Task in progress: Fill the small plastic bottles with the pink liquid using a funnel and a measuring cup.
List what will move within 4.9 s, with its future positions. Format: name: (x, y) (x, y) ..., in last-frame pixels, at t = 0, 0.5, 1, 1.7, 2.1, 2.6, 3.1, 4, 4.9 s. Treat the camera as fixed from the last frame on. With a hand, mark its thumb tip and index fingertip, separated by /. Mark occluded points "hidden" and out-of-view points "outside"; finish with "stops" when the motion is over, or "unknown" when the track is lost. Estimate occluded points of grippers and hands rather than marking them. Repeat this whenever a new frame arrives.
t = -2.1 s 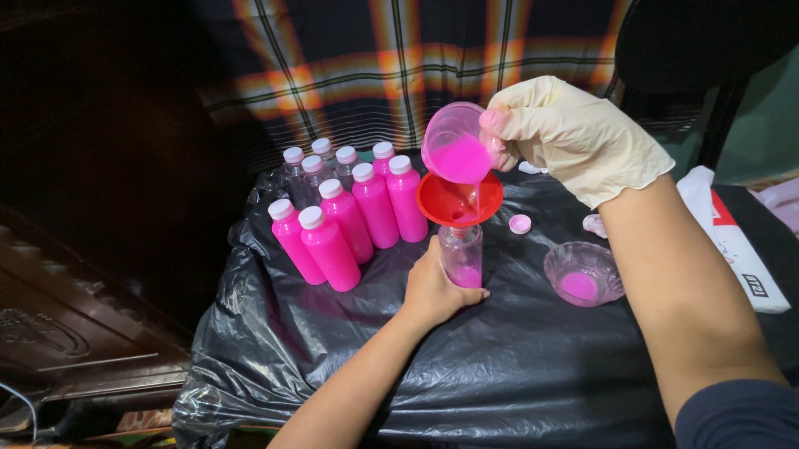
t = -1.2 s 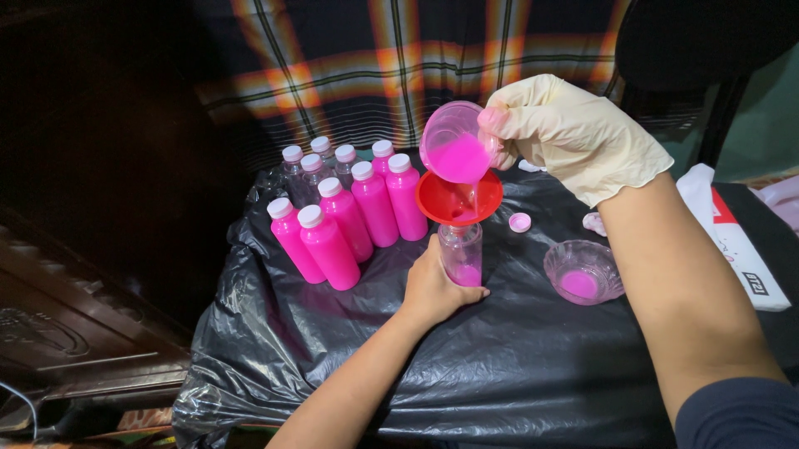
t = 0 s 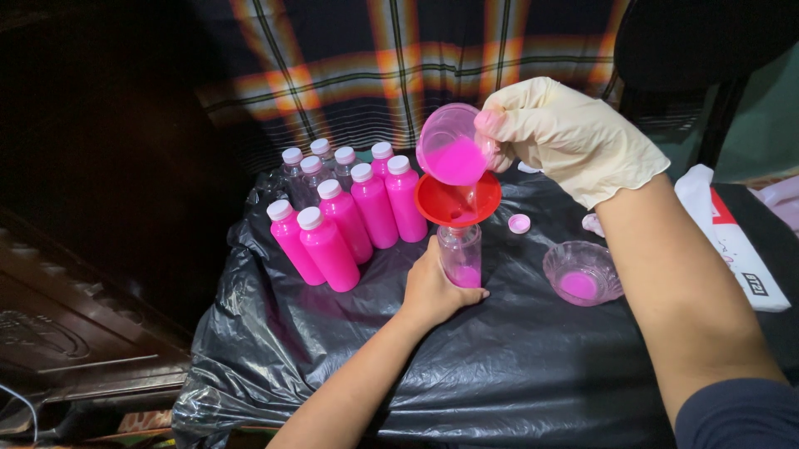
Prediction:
clear plastic measuring cup: (454, 145) (451, 144) (454, 140) (454, 142) (455, 140) (456, 143) (454, 144) (456, 128) (562, 181)
right hand: (477, 121)/(486, 147) (476, 117)/(482, 146) (479, 117)/(486, 143) (478, 116)/(484, 147) (481, 116)/(483, 144) (478, 118)/(487, 145) (478, 119)/(483, 145) (483, 97)/(495, 132) (598, 162)/(603, 191)

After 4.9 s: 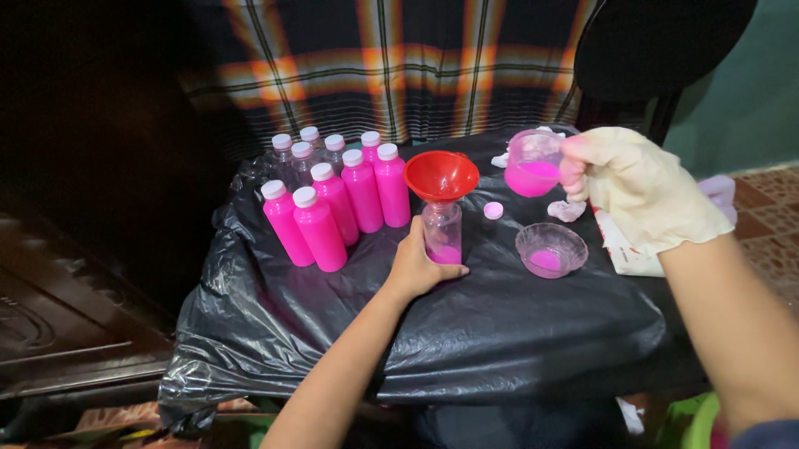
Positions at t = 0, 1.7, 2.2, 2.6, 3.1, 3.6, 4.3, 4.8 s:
clear plastic measuring cup: (536, 162) (579, 234) (580, 233) (576, 233) (578, 225) (575, 196) (458, 100) (434, 91)
right hand: (565, 146)/(569, 170) (607, 218)/(618, 242) (609, 218)/(614, 244) (606, 216)/(616, 244) (606, 206)/(620, 232) (607, 178)/(622, 208) (495, 71)/(505, 106) (464, 59)/(474, 92)

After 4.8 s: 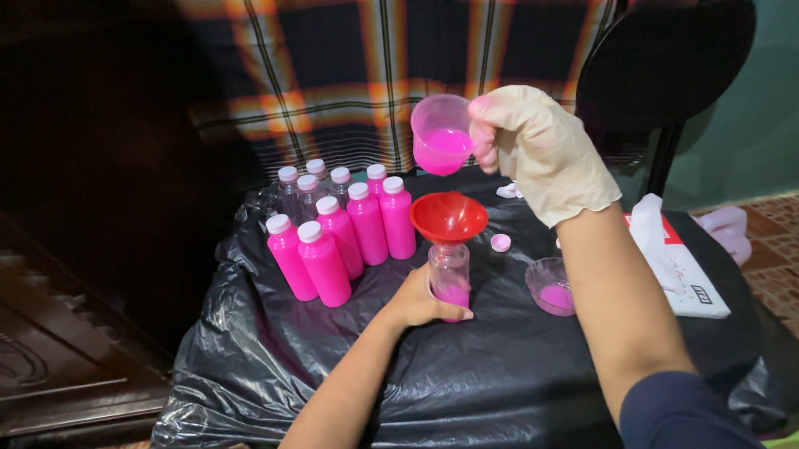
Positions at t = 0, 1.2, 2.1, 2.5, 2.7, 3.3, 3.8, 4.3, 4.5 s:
clear plastic measuring cup: (443, 135) (458, 145) (454, 148) stops
left hand: (468, 317)/(461, 280) (468, 318)/(462, 285) (471, 316)/(457, 262) (471, 313)/(455, 266) (472, 314)/(456, 262) (471, 312)/(455, 269) stops
right hand: (473, 105)/(483, 136) (486, 116)/(498, 148) (480, 123)/(490, 146) (481, 126)/(487, 147) (483, 125)/(488, 145) (478, 128)/(481, 145) (482, 127)/(485, 144) (480, 128)/(483, 144) (476, 131)/(476, 147)

